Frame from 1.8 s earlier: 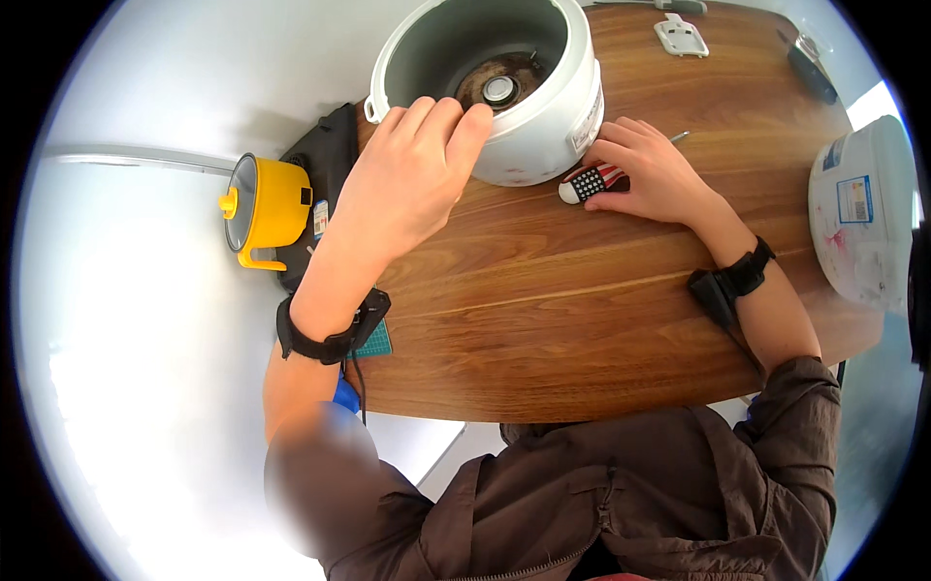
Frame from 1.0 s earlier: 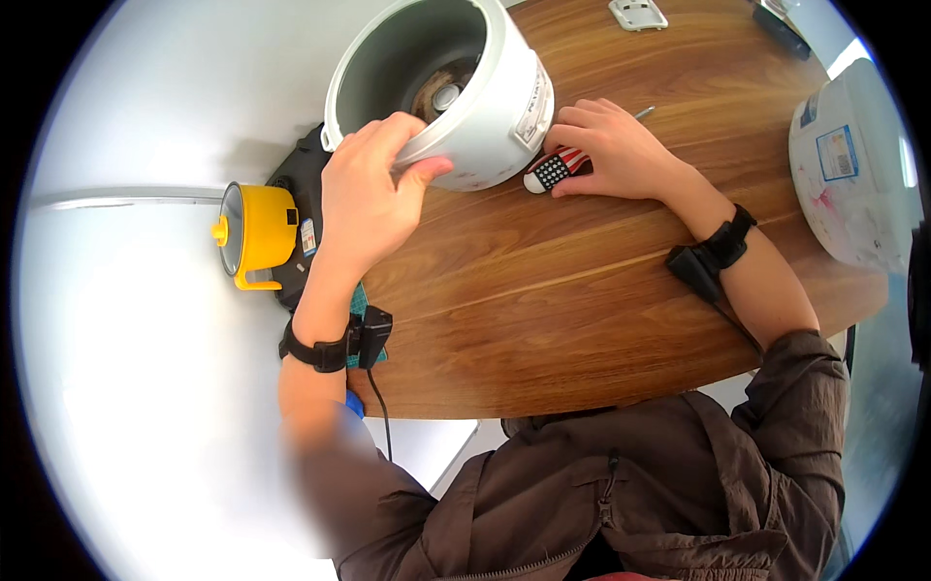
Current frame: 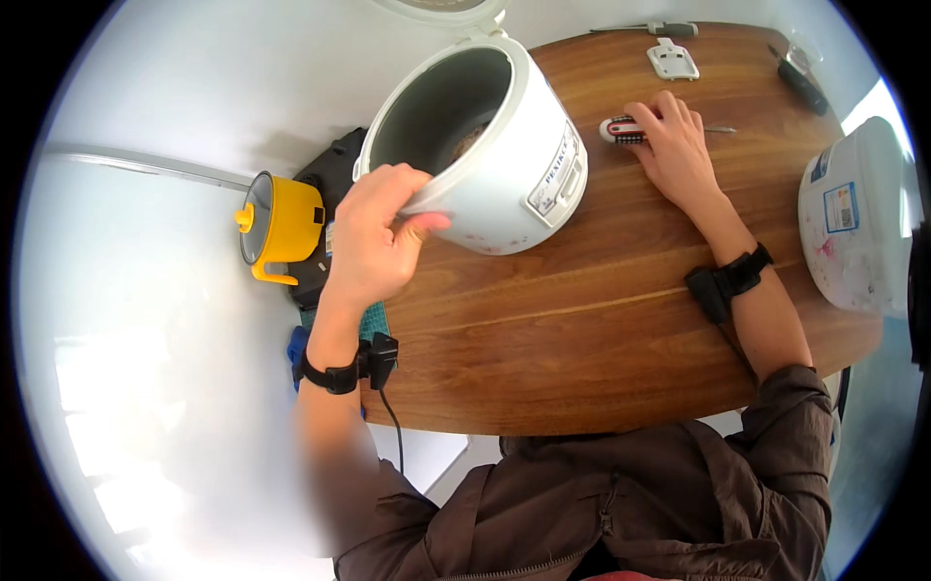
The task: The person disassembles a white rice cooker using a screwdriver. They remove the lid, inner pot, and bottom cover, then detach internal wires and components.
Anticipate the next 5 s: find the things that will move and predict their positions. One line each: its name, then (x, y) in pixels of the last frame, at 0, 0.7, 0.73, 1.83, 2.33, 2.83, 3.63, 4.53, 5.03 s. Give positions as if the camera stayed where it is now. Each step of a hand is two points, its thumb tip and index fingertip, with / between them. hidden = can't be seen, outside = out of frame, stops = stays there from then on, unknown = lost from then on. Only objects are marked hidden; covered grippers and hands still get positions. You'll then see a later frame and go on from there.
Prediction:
white rice cooker: (477, 145) (485, 125) (486, 124) (489, 120) (480, 123) (464, 117) (440, 150) (466, 149) (474, 143)
stars-and-stripes screwdriver: (640, 131) (645, 149) (648, 150) (641, 149) (630, 166) (626, 169) (584, 210) (569, 196) (576, 178)
round white vented bottom cover: hidden hidden hidden hidden hidden hidden (491, 204) (505, 189) (517, 180)
left hand: (451, 218)/(428, 194) outside outside (485, 242)/(438, 166) (486, 235)/(345, 169) (406, 188)/(328, 149) (334, 156)/(377, 124) (358, 158)/(404, 126) (368, 168)/(412, 135)
right hand: (635, 141)/(628, 112) (633, 146)/(614, 106) (633, 147)/(614, 107) (629, 152)/(611, 115) (616, 172)/(583, 105) (610, 176)/(575, 110) (585, 185)/(536, 123) (593, 164)/(548, 111) (596, 159)/(563, 97)

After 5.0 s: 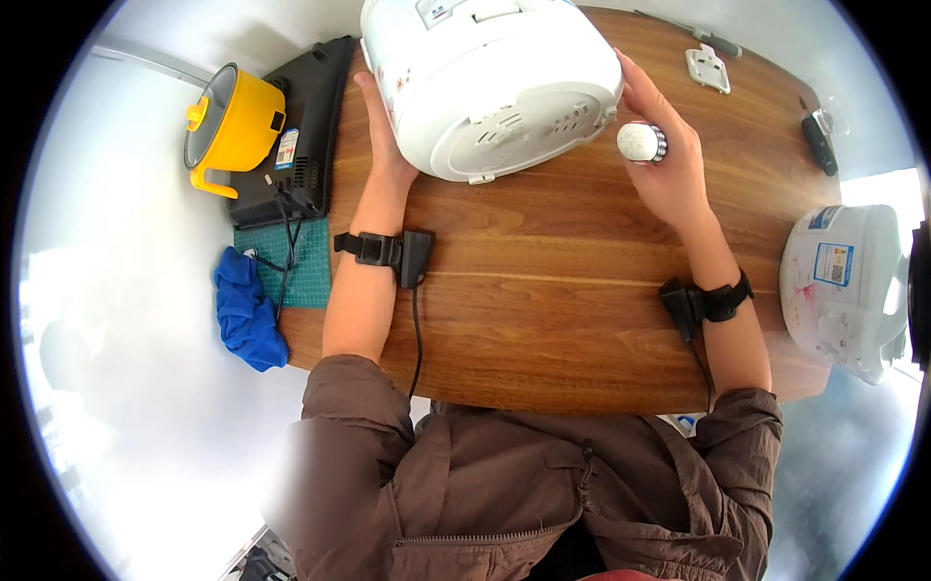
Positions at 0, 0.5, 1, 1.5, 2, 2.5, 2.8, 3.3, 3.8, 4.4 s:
white rice cooker: (489, 76) (499, 90) (502, 97) (529, 78) (529, 69) (527, 70) (524, 67) (515, 62) (495, 61) (495, 74)
stars-and-stripes screwdriver: (644, 142) (651, 134) (642, 137) (644, 140) (645, 143) (666, 123) (647, 133) (632, 133) stops
round white vented bottom cover: (524, 128) (542, 122) (549, 119) (596, 113) (614, 104) (603, 111) (594, 117) (587, 119) (562, 125) (534, 122)
left hand: (355, 74)/(411, 53) (359, 76)/(403, 50) (355, 81)/(400, 47) (404, 90)/(399, 48) (423, 82)/(407, 46) (411, 70)/(407, 41) (389, 70)/(394, 40) (383, 71)/(389, 41) (421, 54)/outside (503, 13)/outside
right hand: (616, 132)/(615, 59) (630, 122)/(631, 56) (628, 128)/(639, 59) (634, 134)/(644, 73) (641, 137)/(649, 77) (670, 130)/(648, 98) (665, 135)/(639, 112) (691, 86)/(680, 63) (581, 19)/(591, 21) (580, 12)/(588, 27)

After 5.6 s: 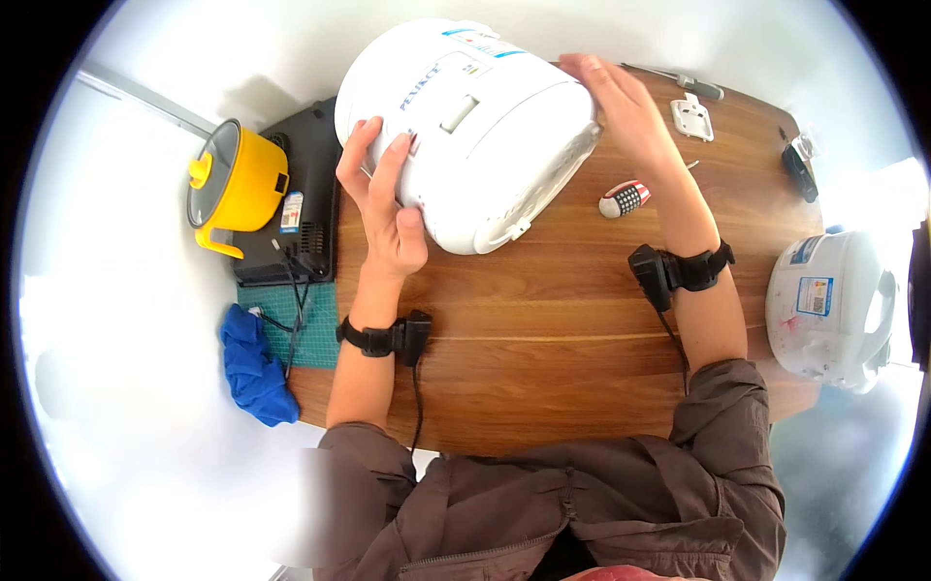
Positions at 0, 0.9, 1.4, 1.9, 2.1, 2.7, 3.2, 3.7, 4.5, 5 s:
white rice cooker: (468, 134) (478, 95) (472, 96) (448, 105) (445, 109) (459, 105) (434, 123) (452, 130) (459, 131) (467, 129)
round white vented bottom cover: (535, 182) (495, 166) (498, 169) (463, 182) (457, 184) (468, 181) (458, 195) (488, 204) (499, 196) (504, 196)
left hand: (408, 212)/(404, 131) (361, 159)/(379, 106) (438, 171)/(434, 100) (398, 102)/(421, 73) (473, 52)/(506, 41) (493, 56)/(523, 62) (407, 89)/(451, 80) (383, 147)/(425, 110) (386, 138)/(431, 108) (411, 102)/(442, 79)
right hand: (589, 58)/(566, 61) (579, 63)/(526, 55) (547, 104)/(545, 71) (504, 163)/(517, 135) (511, 158)/(523, 138) (522, 157)/(539, 147) (519, 145)/(544, 89) (515, 188)/(560, 100) (607, 88)/(584, 116) (624, 84)/(601, 108)

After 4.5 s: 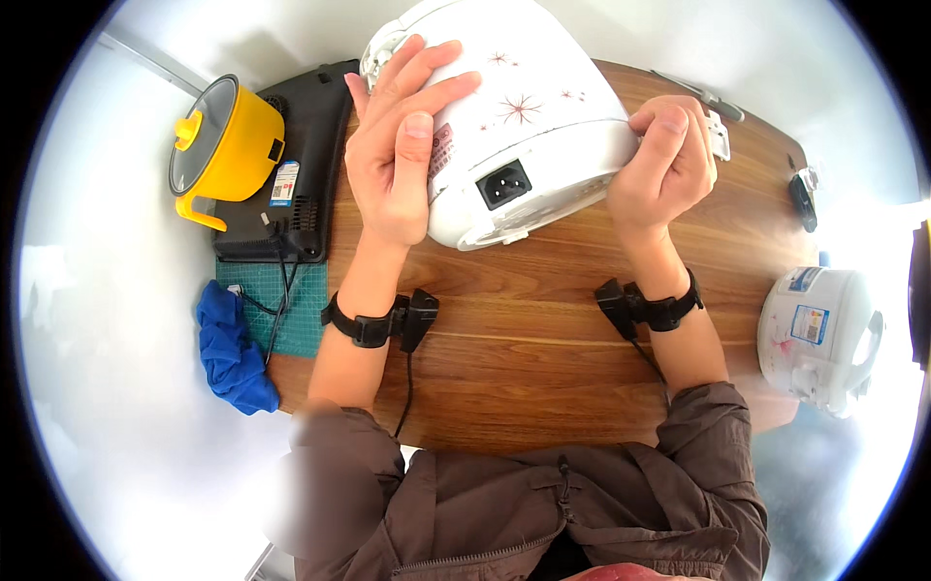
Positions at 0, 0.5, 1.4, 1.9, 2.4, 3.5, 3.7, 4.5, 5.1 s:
white rice cooker: (506, 116) (511, 115) (511, 128) (517, 144) (506, 140) (469, 124) (466, 112) (499, 117) (529, 107)
round white vented bottom cover: (541, 195) (541, 194) (539, 201) (542, 193) (524, 185) (499, 193) (507, 200) hidden hidden
left hand: (424, 111)/(476, 85) (460, 75)/(496, 56) (508, 42)/(551, 40) (480, 45)/(519, 33) (441, 52)/(477, 26) (327, 115)/(392, 96) (322, 118)/(385, 83) (351, 132)/(385, 87) (394, 129)/(418, 83)
right hand: (670, 103)/(634, 124) (681, 100)/(648, 117) (680, 103)/(649, 126) (664, 91)/(632, 90) (622, 80)/(584, 82) (602, 97)/(547, 99) (610, 95)/(557, 84) (636, 109)/(595, 71) (640, 103)/(605, 85)

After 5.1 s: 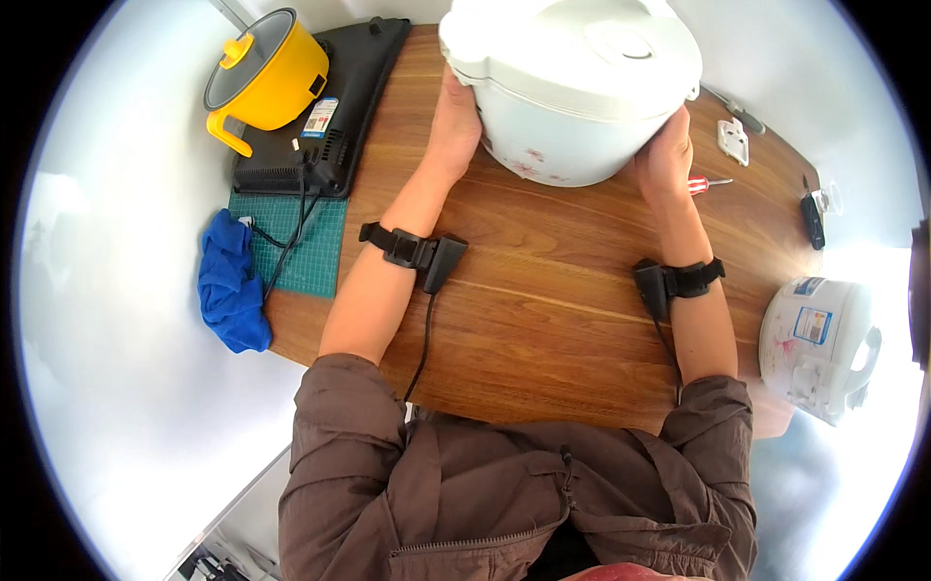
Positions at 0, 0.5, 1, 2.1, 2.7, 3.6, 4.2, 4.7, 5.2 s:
white rice cooker: (570, 81) (592, 81) (598, 78) (588, 92) (624, 77) (620, 77) (610, 75) (614, 77) (635, 76)
left hand: (446, 72)/(468, 45) (462, 67)/(496, 42) (477, 67)/(502, 50) (498, 79)/(534, 80) (604, 143)/(583, 101) (599, 147)/(585, 114) (606, 152)/(588, 146) (605, 154)/(583, 145) (598, 130)/(566, 116)
right hand: (671, 95)/(641, 76) (683, 85)/(673, 69) (680, 71)/(704, 23) (626, 101)/(612, 12) (695, 52)/outside (670, 54)/outside (640, 50)/outside (656, 55)/outside (699, 24)/outside

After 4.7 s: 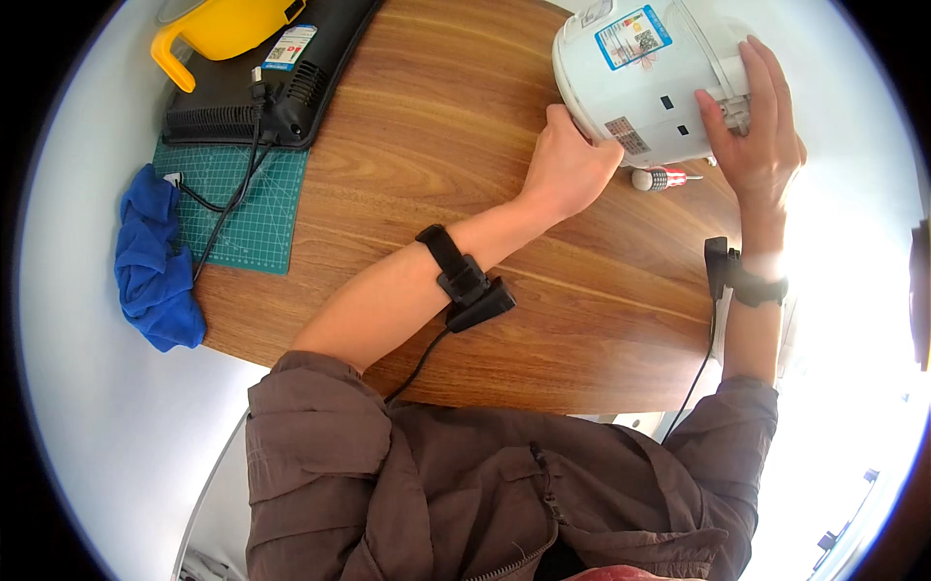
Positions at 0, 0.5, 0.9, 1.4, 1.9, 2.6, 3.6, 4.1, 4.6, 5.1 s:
white rice cooker: (647, 78) (674, 87) (674, 98) (653, 99) (662, 102) (681, 109) (627, 72) (619, 76) (609, 80) (611, 85)
round white vented bottom cover: (576, 102) (599, 95) (603, 118) (591, 135) (623, 142) (638, 154) (598, 157) (535, 157) (505, 164) (499, 165)
left hand: (606, 143)/(577, 127) (623, 126)/(583, 99) (612, 65)/(609, 14) (633, 23)/(611, 23) (621, 47)/(613, 48) (692, 144)/(681, 101) (617, 209)/(598, 103) (506, 265)/(474, 179) (457, 254)/(446, 222) (453, 241)/(444, 204)
right hand: (704, 79)/(739, 41) (752, 71)/(773, 49) (748, 52)/(752, 42) (711, 23)/(704, 15) (726, 40)/(719, 26) (725, 47)/(717, 31) (723, 34)/(715, 21) (729, 39)/(718, 24) stops

